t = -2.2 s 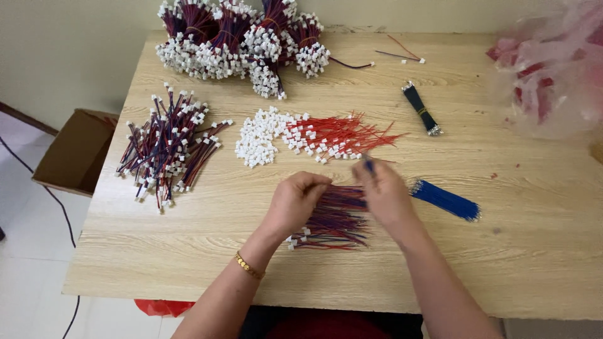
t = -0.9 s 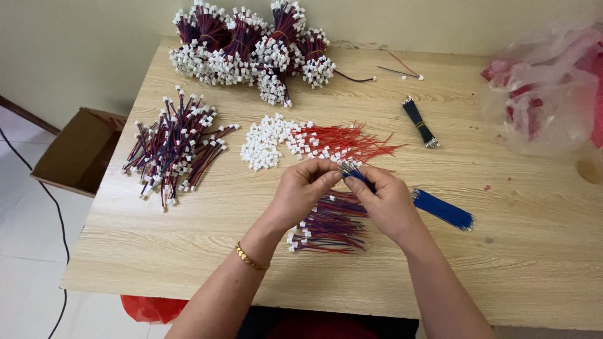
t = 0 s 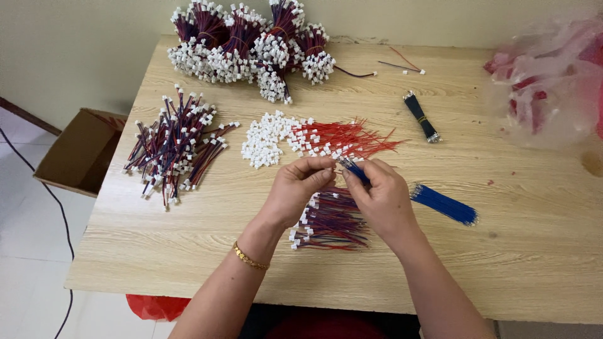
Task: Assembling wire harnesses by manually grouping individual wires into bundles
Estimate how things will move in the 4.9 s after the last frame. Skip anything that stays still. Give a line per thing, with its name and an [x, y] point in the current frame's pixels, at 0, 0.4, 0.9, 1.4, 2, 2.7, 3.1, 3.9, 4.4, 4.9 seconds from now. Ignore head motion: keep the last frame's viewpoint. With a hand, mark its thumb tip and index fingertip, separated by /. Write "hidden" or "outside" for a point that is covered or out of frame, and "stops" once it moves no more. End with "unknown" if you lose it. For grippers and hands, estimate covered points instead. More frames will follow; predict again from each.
bunch of blue wires: [356, 171] [353, 171] [354, 173] [353, 174] [349, 175] [410, 155] [389, 151] [367, 157] [357, 169] [364, 166]
red wire with white connector: [339, 170] [338, 172] [338, 173] [337, 175] [334, 176] [345, 183] hidden hidden hidden hidden
red wire with white connector: hidden hidden hidden hidden hidden hidden [359, 161] [347, 161] [342, 171] [343, 168]
left hand: [331, 172]/[333, 160] [329, 175]/[332, 164] [330, 177]/[333, 166] [331, 177]/[334, 168] [330, 177]/[333, 170] [322, 194]/[328, 192] [348, 166]/[343, 157] [336, 167]/[342, 153] [338, 171]/[339, 165] [337, 169]/[341, 167]
right hand: [344, 174]/[347, 172] [341, 177]/[344, 174] [343, 175]/[350, 177] [339, 175]/[345, 176] [336, 174]/[339, 175] [403, 143]/[391, 146] [386, 149]/[379, 153] [361, 155]/[361, 169] [352, 170]/[346, 174] [347, 169]/[349, 169]

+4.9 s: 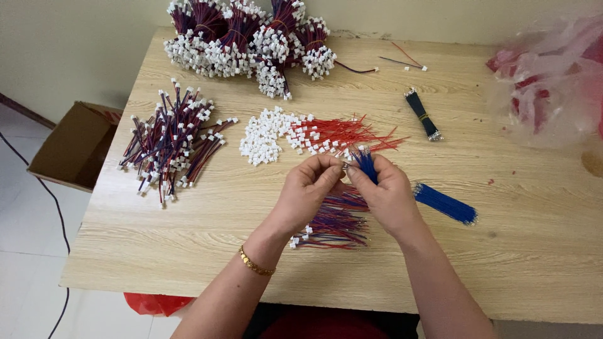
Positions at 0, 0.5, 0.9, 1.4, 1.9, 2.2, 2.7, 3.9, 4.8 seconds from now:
bunch of blue wires: [367, 165] [364, 167] [362, 166] [359, 169] [353, 174] [426, 143] [413, 148] [361, 178] [362, 173]
red wire with white connector: [345, 166] [342, 167] [343, 167] [341, 170] [338, 177] [349, 183] hidden hidden hidden
left hand: [339, 167]/[342, 165] [333, 170]/[337, 160] [330, 170]/[336, 158] [331, 170]/[336, 161] [334, 178]/[338, 169] [320, 171]/[326, 168] [361, 151]/[361, 145] [332, 176]/[333, 164] [332, 176]/[333, 166]
right hand: [350, 168]/[351, 167] [352, 173]/[355, 173] [349, 169]/[355, 168] [347, 172]/[354, 171] [339, 175]/[343, 175] [415, 142]/[402, 147] [409, 150]/[404, 160] [350, 181]/[351, 177] [350, 174]/[357, 178]

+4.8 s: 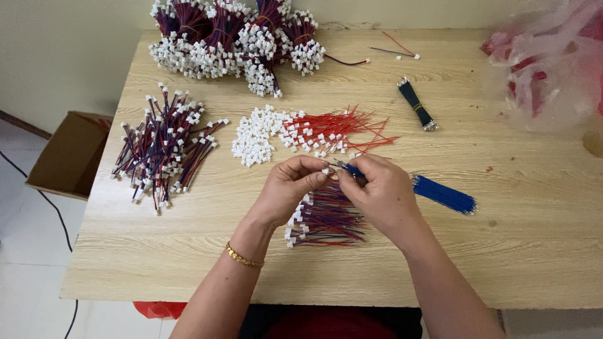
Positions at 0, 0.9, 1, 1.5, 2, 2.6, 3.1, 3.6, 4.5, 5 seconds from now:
bunch of blue wires: [353, 169] [345, 177] [348, 174] [421, 145] [396, 160] [351, 170] [354, 171] [347, 173] [415, 157] [377, 162]
red wire with white connector: [333, 170] [329, 175] [328, 176] [353, 180] hidden hidden hidden hidden hidden hidden
red wire with white connector: hidden hidden hidden hidden [357, 154] [329, 172] [331, 173] [330, 170] hidden hidden
left hand: [325, 174]/[325, 164] [327, 179]/[326, 172] [325, 181]/[324, 172] [350, 168]/[350, 159] [340, 155]/[338, 151] [319, 171]/[318, 165] [322, 175]/[323, 166] [327, 175]/[328, 165] [364, 162]/[356, 156] [342, 163]/[343, 154]
right hand: [341, 172]/[348, 175] [333, 179]/[337, 178] [336, 169]/[336, 174] [417, 144]/[408, 150] [378, 157]/[378, 157] [336, 176]/[338, 173] [337, 176]/[341, 172] [334, 172]/[336, 170] [405, 156]/[404, 163] [368, 164]/[366, 170]

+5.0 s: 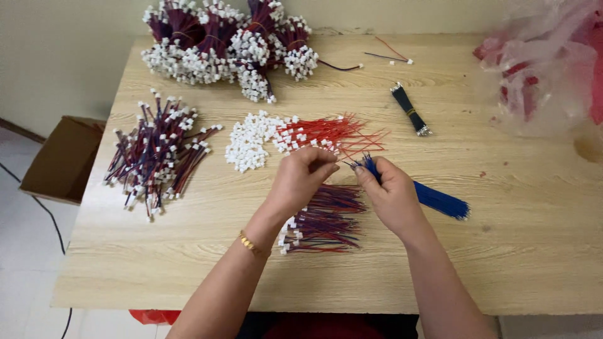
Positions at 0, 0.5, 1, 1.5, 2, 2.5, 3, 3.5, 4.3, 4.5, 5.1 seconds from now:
bunch of blue wires: [370, 168] [351, 178] [342, 181] [344, 181] [346, 180] [340, 184] [421, 172] [422, 191] [391, 205] [382, 202] [350, 189]
red wire with white connector: [347, 164] [330, 175] [322, 182] [323, 181] [324, 181] [325, 180] [340, 187] [343, 183] hidden hidden hidden
left hand: [335, 168]/[336, 159] [320, 177]/[321, 174] [310, 181]/[315, 173] [308, 179]/[314, 173] [310, 179]/[317, 174] [315, 181]/[321, 176] [310, 186]/[315, 183] [324, 167]/[323, 157] [318, 164]/[315, 161] [314, 162]/[310, 164] [308, 184]/[313, 173]
right hand: [361, 169]/[359, 175] [333, 183]/[336, 177] [331, 182]/[333, 176] [329, 185]/[332, 181] [330, 184]/[336, 182] [327, 188]/[332, 182] [416, 163]/[402, 166] [416, 190]/[411, 202] [377, 203]/[375, 211] [366, 200]/[364, 207] [334, 189]/[340, 186]

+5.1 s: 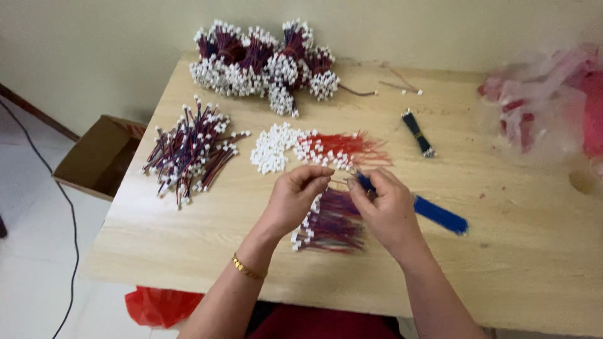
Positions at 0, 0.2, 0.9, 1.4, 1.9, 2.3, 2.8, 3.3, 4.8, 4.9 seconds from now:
bunch of blue wires: [365, 182] [364, 172] [357, 171] [354, 173] [350, 183] [424, 157] [400, 171] [387, 176] [352, 177] [352, 177]
red wire with white connector: hidden hidden hidden hidden hidden hidden hidden [358, 169] [335, 178] [335, 179]
left hand: [328, 176]/[334, 168] [327, 171]/[334, 161] [323, 173]/[330, 167] [327, 174]/[333, 168] [331, 183]/[337, 177] [319, 180]/[321, 176] [343, 157]/[344, 150] [343, 165]/[340, 161] [323, 178]/[327, 168] [325, 178]/[328, 169]
right hand: [351, 181]/[357, 180] [350, 175]/[354, 173] [341, 176]/[344, 176] [340, 175]/[348, 175] [337, 184]/[344, 182] [416, 157]/[402, 159] [393, 172]/[391, 176] [377, 173]/[374, 178] [341, 181]/[343, 180] [340, 179]/[344, 178]

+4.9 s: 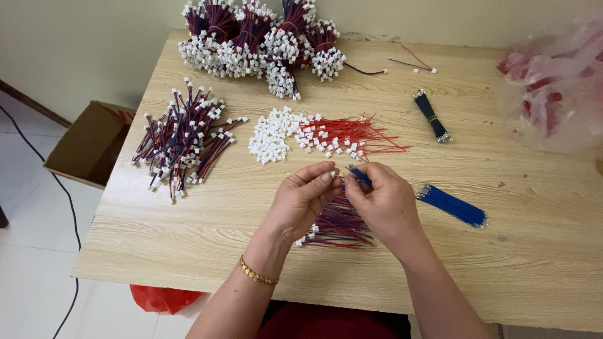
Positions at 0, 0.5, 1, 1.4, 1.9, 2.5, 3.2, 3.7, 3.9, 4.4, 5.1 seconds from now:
bunch of blue wires: [360, 176] [356, 184] [357, 182] [419, 164] [421, 164] [374, 174] [365, 170] [361, 174] [362, 174] [353, 176] [422, 158]
red wire with white connector: [340, 176] [340, 179] [342, 177] [357, 180] hidden hidden hidden hidden hidden hidden hidden
red wire with white connector: hidden hidden hidden hidden hidden [354, 172] [341, 172] [343, 176] [344, 176] [339, 177] [362, 182]
left hand: [329, 176]/[332, 165] [331, 179]/[334, 170] [335, 179]/[338, 173] [328, 174]/[331, 167] [354, 147]/[351, 149] [351, 170]/[353, 165] [332, 170]/[337, 159] [333, 174]/[338, 169] [333, 175]/[339, 170] [336, 178]/[341, 171] [353, 169]/[349, 161]
right hand: [346, 178]/[350, 177] [343, 184]/[347, 181] [346, 180]/[349, 180] [411, 160]/[398, 161] [416, 165]/[408, 170] [359, 170]/[359, 171] [352, 175]/[356, 176] [349, 177]/[353, 175] [350, 176]/[356, 176] [339, 178]/[344, 175] [418, 159]/[410, 163]

